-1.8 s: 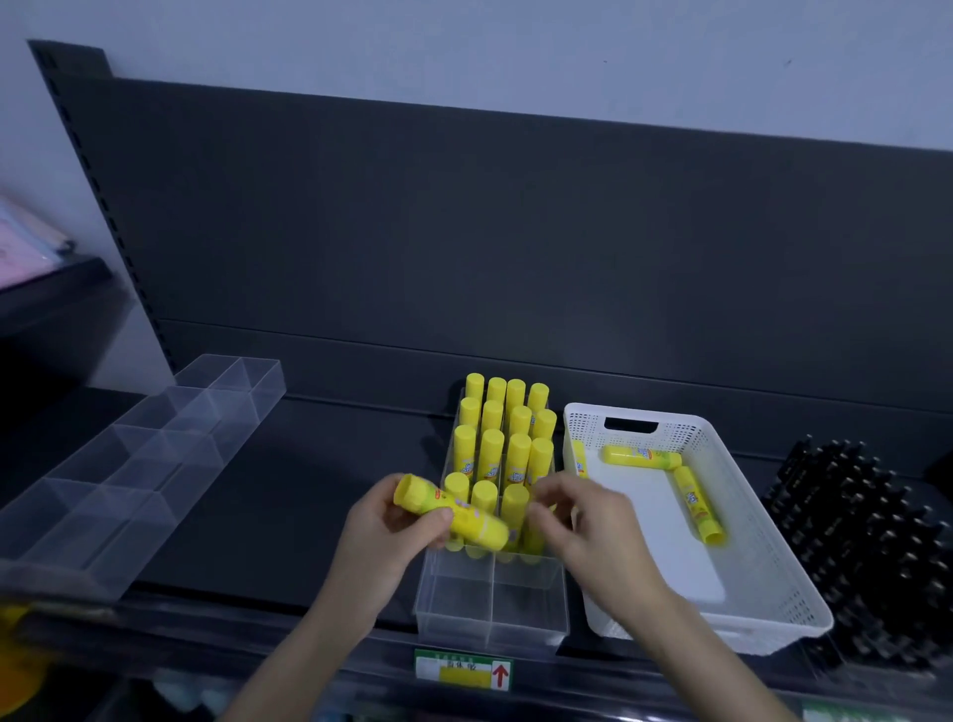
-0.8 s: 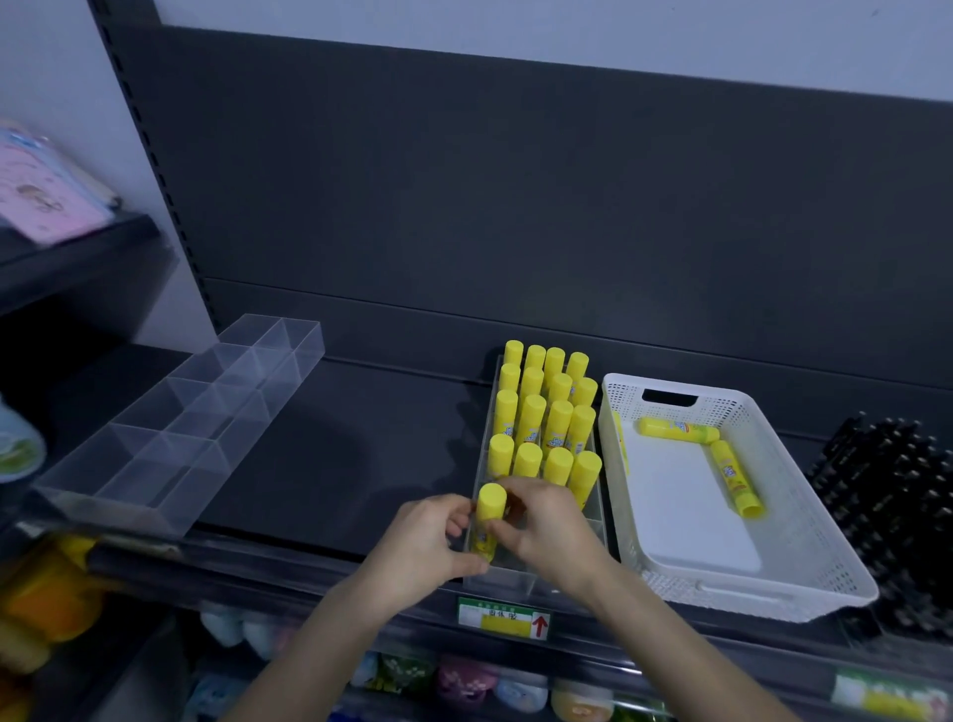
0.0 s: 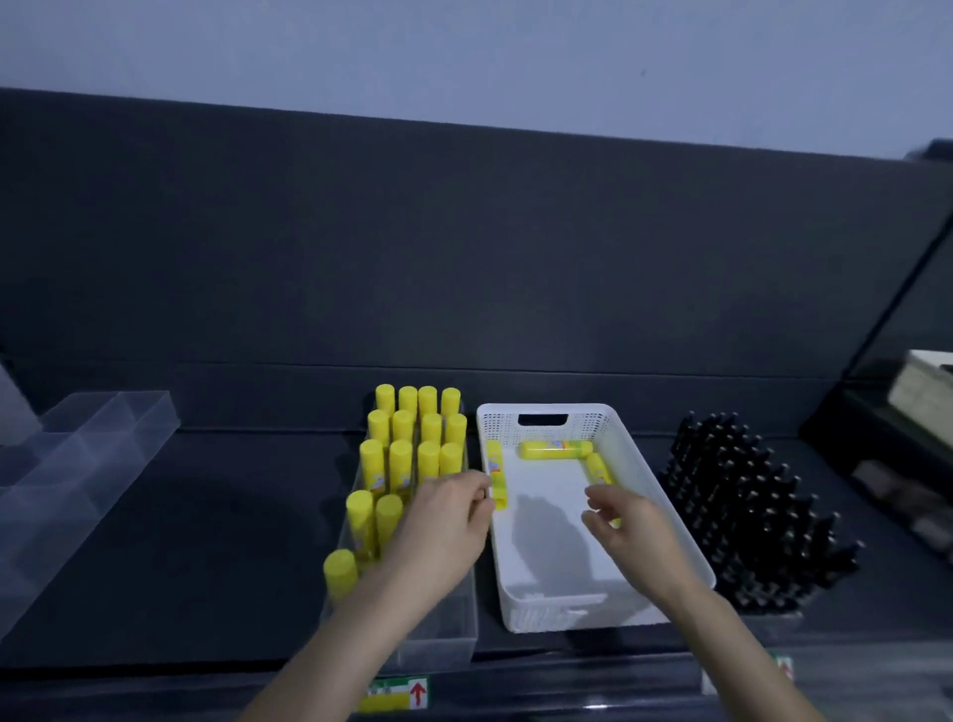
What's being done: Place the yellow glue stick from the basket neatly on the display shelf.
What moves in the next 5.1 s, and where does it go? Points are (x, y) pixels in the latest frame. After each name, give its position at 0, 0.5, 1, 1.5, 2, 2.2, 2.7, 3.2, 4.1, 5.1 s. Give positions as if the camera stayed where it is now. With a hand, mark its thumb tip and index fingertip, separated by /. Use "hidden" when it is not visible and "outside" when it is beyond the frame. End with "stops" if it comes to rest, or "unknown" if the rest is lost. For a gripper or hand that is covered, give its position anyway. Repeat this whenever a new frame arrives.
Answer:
yellow glue stick: (599, 473) (599, 473) (573, 476) (577, 496) (521, 495) (433, 533) (374, 593) stops
yellow glue stick: (555, 448) (555, 448) (570, 450) (544, 426) (400, 435) (293, 499) (264, 602) (321, 595) (427, 595) (413, 591)
yellow glue stick: (496, 472) (494, 448) (512, 435) (531, 422) (364, 430) (254, 514) (224, 621) (282, 607) (313, 601) (348, 604)
left hand: (489, 486)/(490, 478) (515, 471)/(514, 450) (555, 453)/(556, 439) (531, 445)/(525, 438) (411, 448)/(408, 434) (308, 504)/(297, 499) (277, 610)/(262, 611) (332, 614)/(331, 583) (326, 589)/(341, 582) (361, 612)/(358, 572)
right hand: (583, 512)/(572, 505) (590, 497)/(592, 484) (585, 490)/(583, 481) (569, 489)/(568, 481) (525, 462)/(522, 463) (430, 518)/(438, 506) (366, 576)/(366, 546) (381, 554)/(378, 529) (432, 591)/(434, 573) (414, 571)/(416, 553)

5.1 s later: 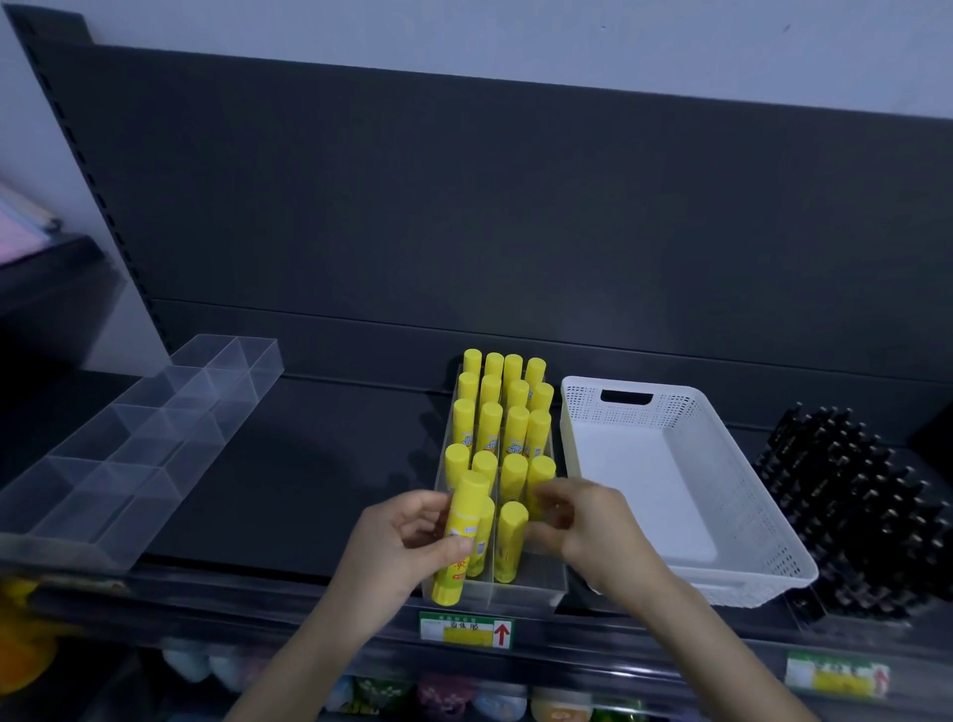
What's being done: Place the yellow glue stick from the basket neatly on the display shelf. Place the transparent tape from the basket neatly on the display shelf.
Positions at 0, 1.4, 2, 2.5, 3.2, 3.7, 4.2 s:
yellow glue stick: (459, 539) (547, 534) (547, 534) (547, 534) hidden hidden hidden
white perforated basket: (667, 488) (667, 488) (648, 488) (745, 438) outside outside outside
left hand: (473, 547)/(472, 512) (541, 547)/(535, 546) (628, 558)/(625, 561) (677, 656)/(734, 652) outside outside outside
right hand: (517, 519)/(518, 504) (561, 524)/(563, 473) (748, 588)/(745, 557) outside outside outside outside

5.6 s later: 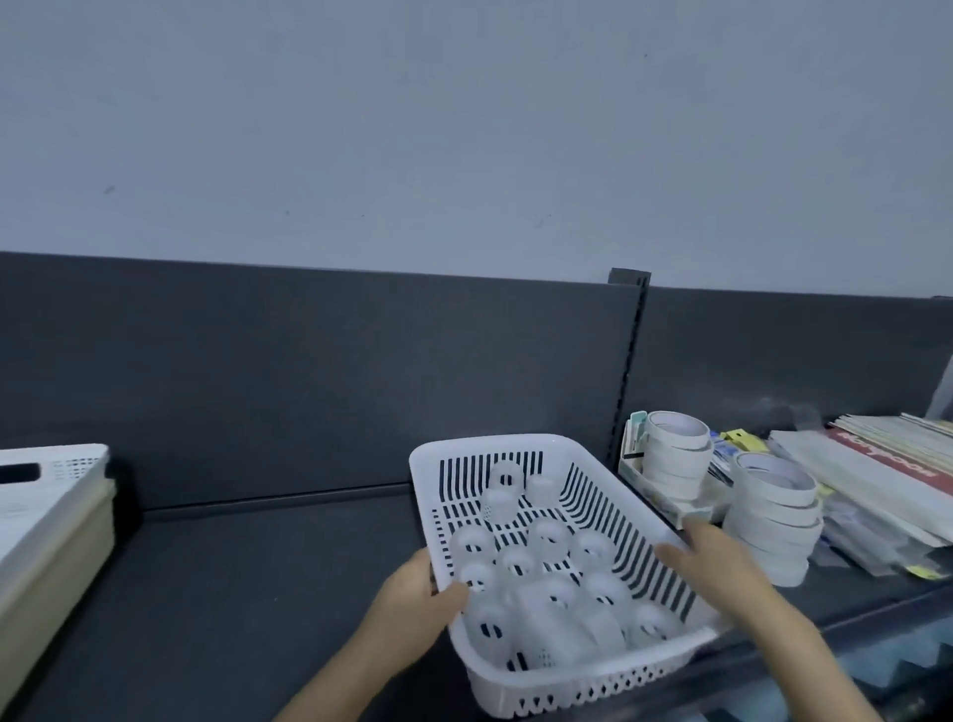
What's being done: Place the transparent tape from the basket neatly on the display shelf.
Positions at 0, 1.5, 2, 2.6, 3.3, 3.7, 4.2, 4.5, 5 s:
transparent tape roll: (499, 505) (499, 505) (499, 505) (499, 505) (499, 505) (499, 505) (499, 505) (499, 505) outside
transparent tape roll: (543, 488) (543, 488) (543, 488) (543, 488) (543, 488) (543, 488) (543, 488) (543, 488) outside

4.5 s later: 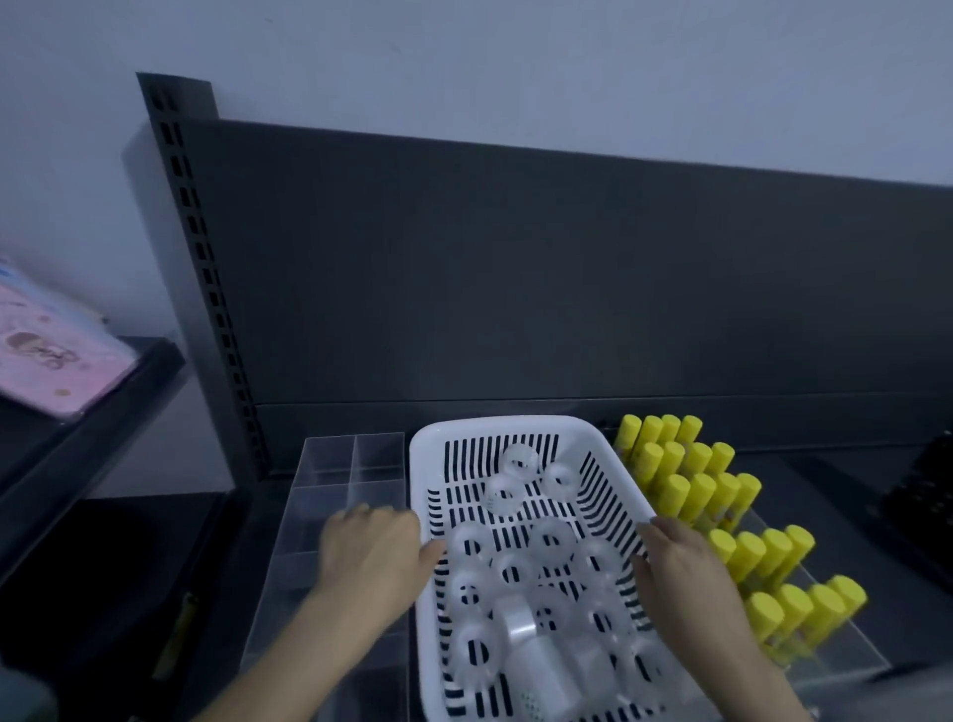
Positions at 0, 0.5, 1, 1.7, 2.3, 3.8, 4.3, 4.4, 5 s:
white slotted basket: (536, 573) (529, 516) stops
transparent tape roll: (503, 493) (512, 478) (449, 445) (334, 467) (324, 482) stops
transparent tape roll: (560, 481) (555, 477) (538, 477) (372, 466) (377, 475) stops
transparent tape roll: (551, 540) (551, 540) (551, 540) (551, 540) (551, 540) (539, 526) (548, 513) (539, 505) (337, 451)
transparent tape roll: (471, 590) (471, 590) (471, 590) (471, 590) (471, 590) (475, 593) (493, 555) (492, 511) (263, 505)
transparent tape roll: (469, 543) (469, 543) (469, 543) (469, 543) (469, 543) (483, 565) (481, 541) (475, 499) (230, 503)
left hand: (451, 524)/(410, 546) (519, 496)/(503, 484) (455, 465)/(454, 439) (328, 476)/(317, 462) (450, 463)/(459, 451) (483, 595)/(503, 552) (480, 567)/(506, 531) (476, 530)/(494, 490) (264, 531)/(253, 492)
right hand: (640, 553)/(630, 528) (565, 470)/(556, 462) (528, 482)/(531, 453) (376, 453)/(381, 447) (541, 478)/(556, 490) (525, 551)/(524, 493) (527, 535)/(534, 479) (518, 526)/(524, 473) (326, 466)/(338, 424)

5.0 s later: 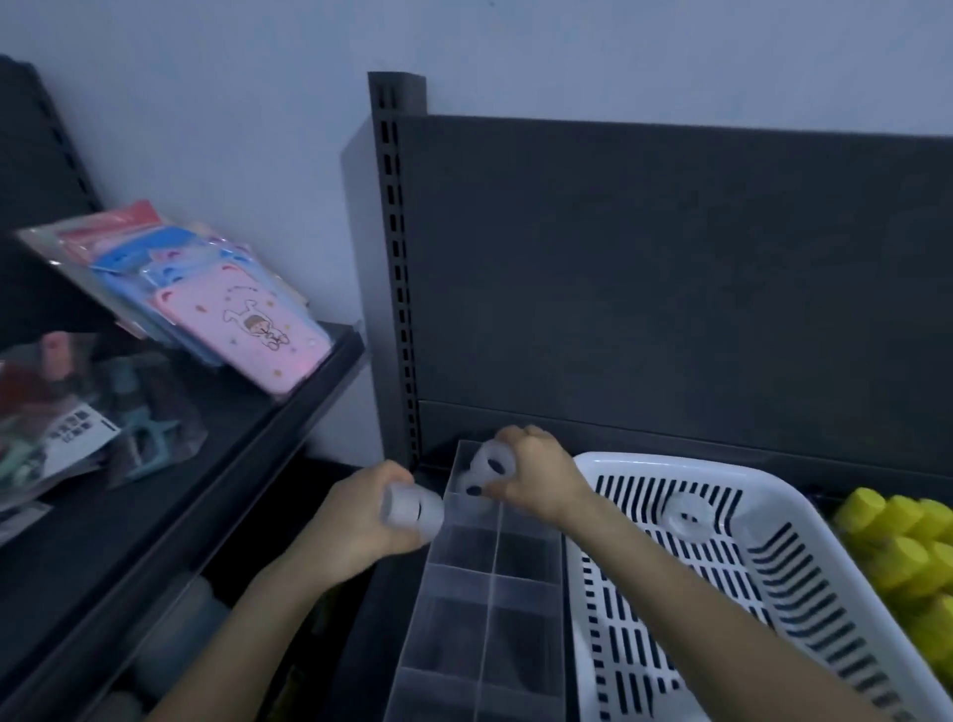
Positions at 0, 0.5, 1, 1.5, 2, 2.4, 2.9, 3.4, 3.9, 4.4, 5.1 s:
transparent tape roll: (688, 517) (688, 517) (688, 517) (688, 517) (688, 517) (688, 517) (688, 517) (688, 517) (677, 516) (703, 511) (520, 532)
transparent tape roll: (493, 463) (476, 477) stops
transparent tape roll: (427, 514) (440, 497) (522, 459) (526, 482) stops
transparent tape roll: (399, 505) (415, 490) (438, 467) (434, 491) (479, 529) (472, 547) stops
transparent tape roll: (698, 637) (698, 637) (698, 637) (698, 637) (698, 637) (698, 637) (744, 654) hidden hidden hidden (387, 586)
transparent tape roll: (806, 682) (806, 682) (806, 682) (806, 682) (806, 682) (806, 682) (806, 682) (734, 615) (665, 576) (636, 509) (427, 527)
left hand: (425, 540)/(420, 499) (432, 518)/(430, 467) (476, 504)/(460, 452) (443, 519)/(455, 466) (476, 546)/(472, 509) (528, 505)/(523, 484) (762, 681)/(759, 629) (716, 615)/(718, 614) (669, 600)/(666, 541) (640, 540)/(649, 468) (435, 570)/(446, 515)
right hand: (484, 480)/(497, 435) (470, 470)/(475, 435) (520, 482)/(510, 423) (529, 488)/(534, 456) (579, 481)/(579, 451) (728, 551)/(721, 521) (848, 669)/(823, 625) (793, 584)/(774, 554) (678, 506)/(688, 516) (695, 524)/(695, 490) (521, 536)/(525, 489)

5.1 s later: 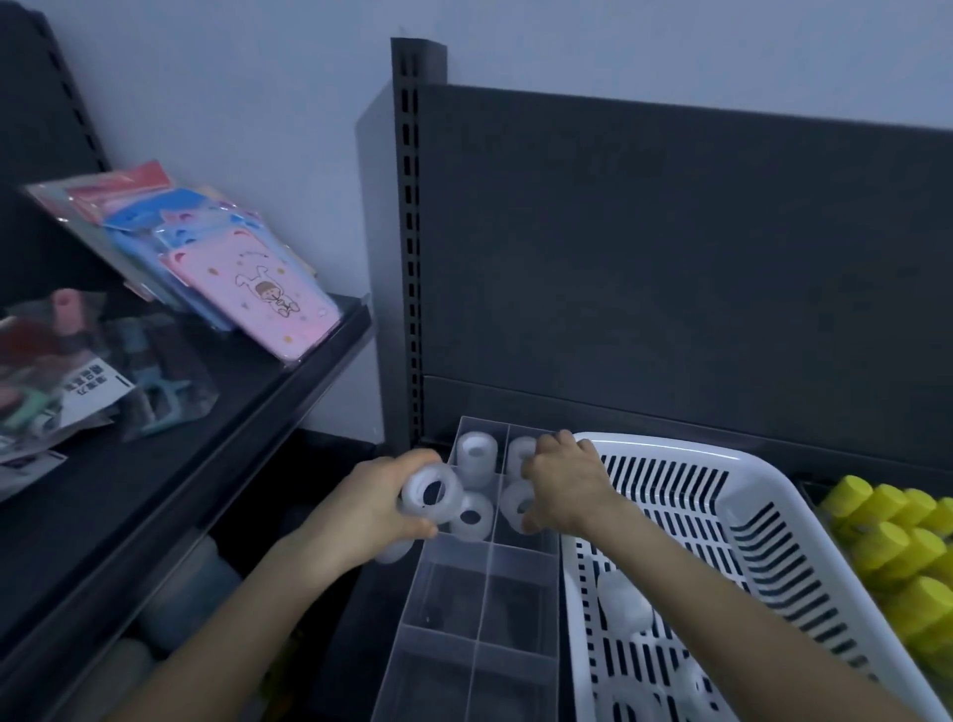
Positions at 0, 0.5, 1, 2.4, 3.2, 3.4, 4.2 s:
transparent tape roll: (520, 505) (518, 527) (518, 527) (518, 527) (518, 527) hidden hidden
transparent tape roll: (392, 548) (402, 543) (424, 552) (509, 480) (512, 489) (515, 510) (522, 514)
transparent tape roll: (432, 493) (439, 487) (465, 503) stops
left hand: (438, 535)/(450, 483) (447, 524)/(457, 473) (471, 545)/(467, 470) (490, 457)/(475, 468) (461, 496)/(463, 474) (468, 500)/(470, 477) (644, 580)/(643, 544)
right hand: (521, 508)/(525, 464) (504, 500)/(509, 469) (468, 530)/(458, 486) (502, 497)/(506, 455) (513, 504)/(495, 449) (524, 522)/(506, 479) (713, 627)/(702, 576)

